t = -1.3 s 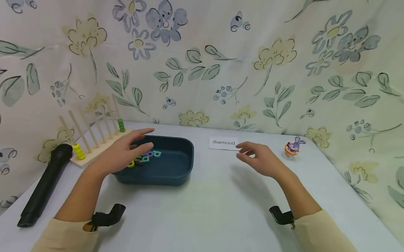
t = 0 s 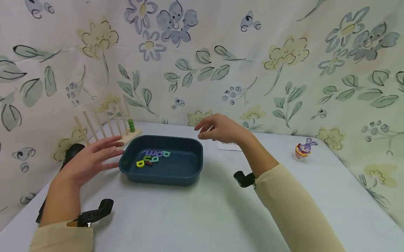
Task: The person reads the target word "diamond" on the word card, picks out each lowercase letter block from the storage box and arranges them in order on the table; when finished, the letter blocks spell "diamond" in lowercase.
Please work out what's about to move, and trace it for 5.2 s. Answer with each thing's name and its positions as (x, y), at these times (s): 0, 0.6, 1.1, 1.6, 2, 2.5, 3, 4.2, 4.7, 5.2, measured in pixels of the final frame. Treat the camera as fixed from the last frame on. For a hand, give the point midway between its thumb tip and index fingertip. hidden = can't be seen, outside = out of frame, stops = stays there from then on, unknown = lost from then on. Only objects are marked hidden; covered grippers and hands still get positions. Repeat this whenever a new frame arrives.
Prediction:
teal letter d block: (166, 154) (166, 154) (166, 154) (166, 154) (166, 154) (166, 154) (165, 158) (165, 162) (161, 161) (162, 156)
left hand: (117, 142) (123, 154) (123, 154) (124, 154) (124, 154) stops
right hand: (196, 134) (179, 133) (172, 137) (169, 145) (164, 143) (164, 153) (166, 158) (166, 165) (164, 165) (164, 158)

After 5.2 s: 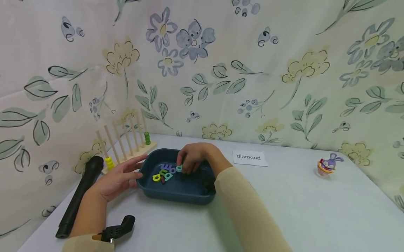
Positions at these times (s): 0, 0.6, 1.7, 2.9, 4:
teal letter d block: (179, 169) (186, 162) (215, 156) (236, 181) (236, 184)
right hand: (180, 170) (188, 163) (215, 158) (238, 183) (238, 184)

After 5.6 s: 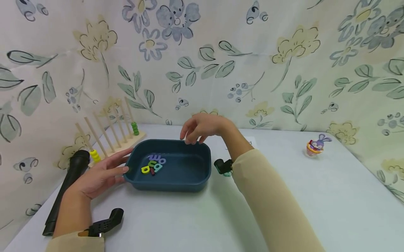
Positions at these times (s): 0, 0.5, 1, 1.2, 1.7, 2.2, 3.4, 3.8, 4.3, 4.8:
dark red letter i block: (153, 172) (153, 172) (153, 172) (153, 172) (153, 172) (153, 172) (150, 176) (147, 164) (149, 155) (162, 150)
right hand: (183, 141) (171, 145) (161, 150) (158, 154) (151, 162) (151, 168) (152, 175) (147, 162) (150, 157) (162, 153)

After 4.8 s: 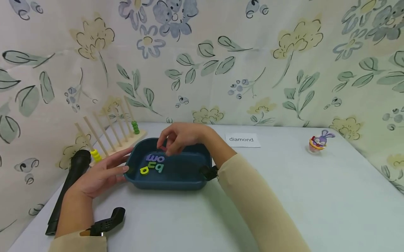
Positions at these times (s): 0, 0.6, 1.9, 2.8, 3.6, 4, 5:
dark red letter i block: (162, 148) (181, 133) (224, 140) (240, 163) (235, 170) stops
right hand: (162, 152) (178, 137) (221, 143) (239, 166) (234, 173) (233, 173) (227, 158)

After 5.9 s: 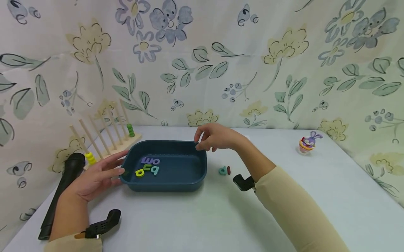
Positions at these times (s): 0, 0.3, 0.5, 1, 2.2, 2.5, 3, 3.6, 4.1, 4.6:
yellow letter a block: (140, 173) (140, 173) (140, 173) (140, 173) (140, 173) (140, 173) (143, 172) (141, 172) (141, 164) (141, 159)
right hand: (195, 147) (184, 146) (175, 148) (163, 150) (137, 166) (136, 171) (142, 172) (142, 171) (141, 164) (142, 158)

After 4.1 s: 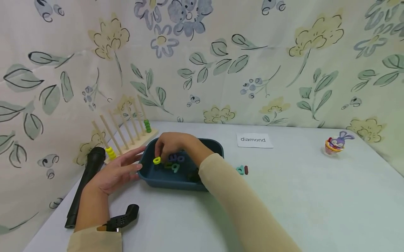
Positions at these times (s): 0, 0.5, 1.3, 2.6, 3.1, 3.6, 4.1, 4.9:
yellow letter a block: (157, 160) (158, 155) (177, 141) (207, 144) (220, 144) (234, 150) (247, 156) (256, 163)
right hand: (158, 161) (159, 154) (179, 142) (208, 144) (222, 147) (236, 153) (249, 158) (258, 165)

